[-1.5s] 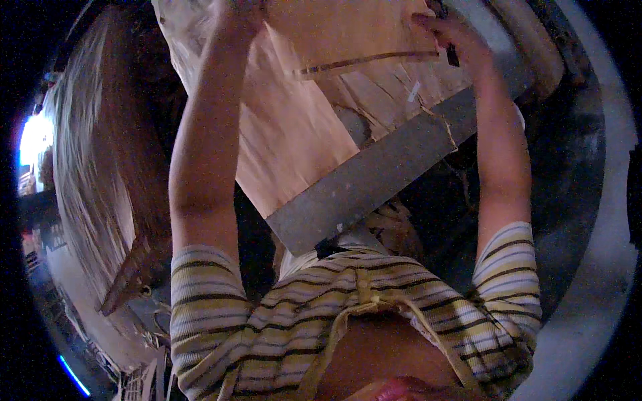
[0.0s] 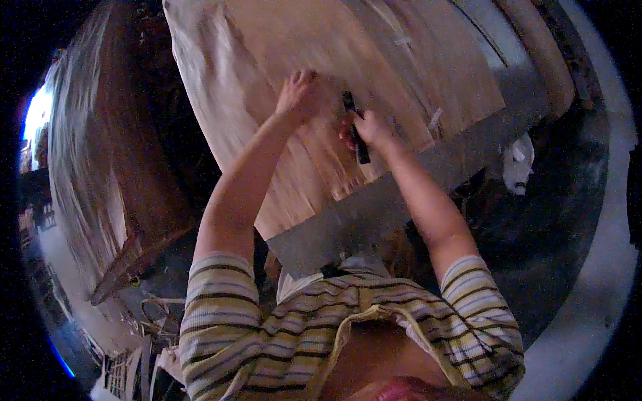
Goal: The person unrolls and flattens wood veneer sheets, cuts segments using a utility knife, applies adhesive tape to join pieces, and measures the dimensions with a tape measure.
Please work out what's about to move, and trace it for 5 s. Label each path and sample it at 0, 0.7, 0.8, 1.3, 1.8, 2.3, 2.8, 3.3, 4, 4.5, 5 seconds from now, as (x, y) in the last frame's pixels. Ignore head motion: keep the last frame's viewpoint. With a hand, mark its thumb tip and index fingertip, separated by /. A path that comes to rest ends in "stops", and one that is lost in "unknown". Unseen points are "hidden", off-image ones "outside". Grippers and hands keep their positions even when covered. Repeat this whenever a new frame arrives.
black utility knife: (356, 128) (343, 81) (368, 118) (394, 46) (397, 64) (440, 205) (369, 272) stops
light wood veneer piece: (336, 75) (353, 54) (353, 54) (353, 54) (353, 54) (353, 54) (341, 130) (358, 105) (295, 156) (428, 154) (418, 70)
left hand: (317, 99)/(319, 87) (318, 42)/(325, 24) (321, 39)/(328, 21) (359, 51)/(336, 23) (345, 63)/(321, 30) (342, 102)/(312, 70) (321, 155)/(300, 126) (338, 139)/(319, 110) (253, 160)/(250, 132) (425, 216)/(439, 192) (420, 126)/(433, 99)
right hand: (348, 114)/(348, 122) (356, 82)/(359, 83) (375, 124)/(375, 118) (395, 64)/(395, 59) (408, 76)/(405, 71) (439, 211)/(443, 197) (407, 174)/(418, 160) (405, 151)/(415, 137) (350, 217)/(348, 187) (445, 199)/(440, 176) (501, 199)/(507, 194)

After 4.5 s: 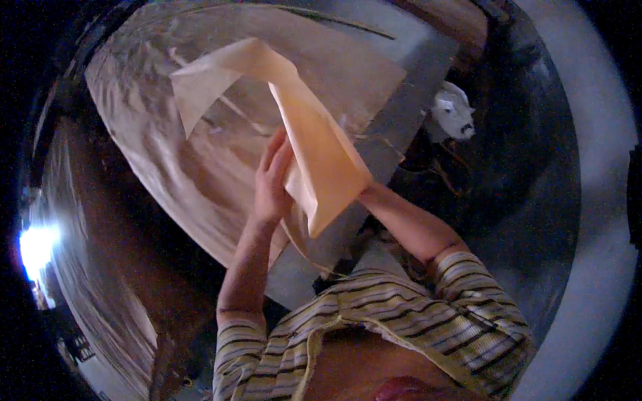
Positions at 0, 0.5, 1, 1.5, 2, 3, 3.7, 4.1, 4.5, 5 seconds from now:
light wood veneer piece: (301, 120) (281, 71) (338, 96) (335, 109) stops
white tape strip: hidden (453, 121) (409, 152) (419, 247) (417, 206) (406, 254) outside outside (221, 375) (198, 346)
left hand: (295, 160)/(287, 132) (293, 107)/(285, 80) (390, 220)/(386, 199) (393, 278)/(383, 267) (432, 222)/(419, 209) (403, 291)/(400, 290) outside outside (219, 392)/(220, 390) (182, 334)/(179, 327)
right hand: (313, 138)/(306, 127) (432, 123)/(435, 116) (426, 169)/(421, 164) (447, 227)/(446, 224) (418, 197)/(412, 191) (412, 206)/(411, 201) outside (266, 392)/(262, 388) (219, 350)/(219, 351) (182, 337)/(170, 323)

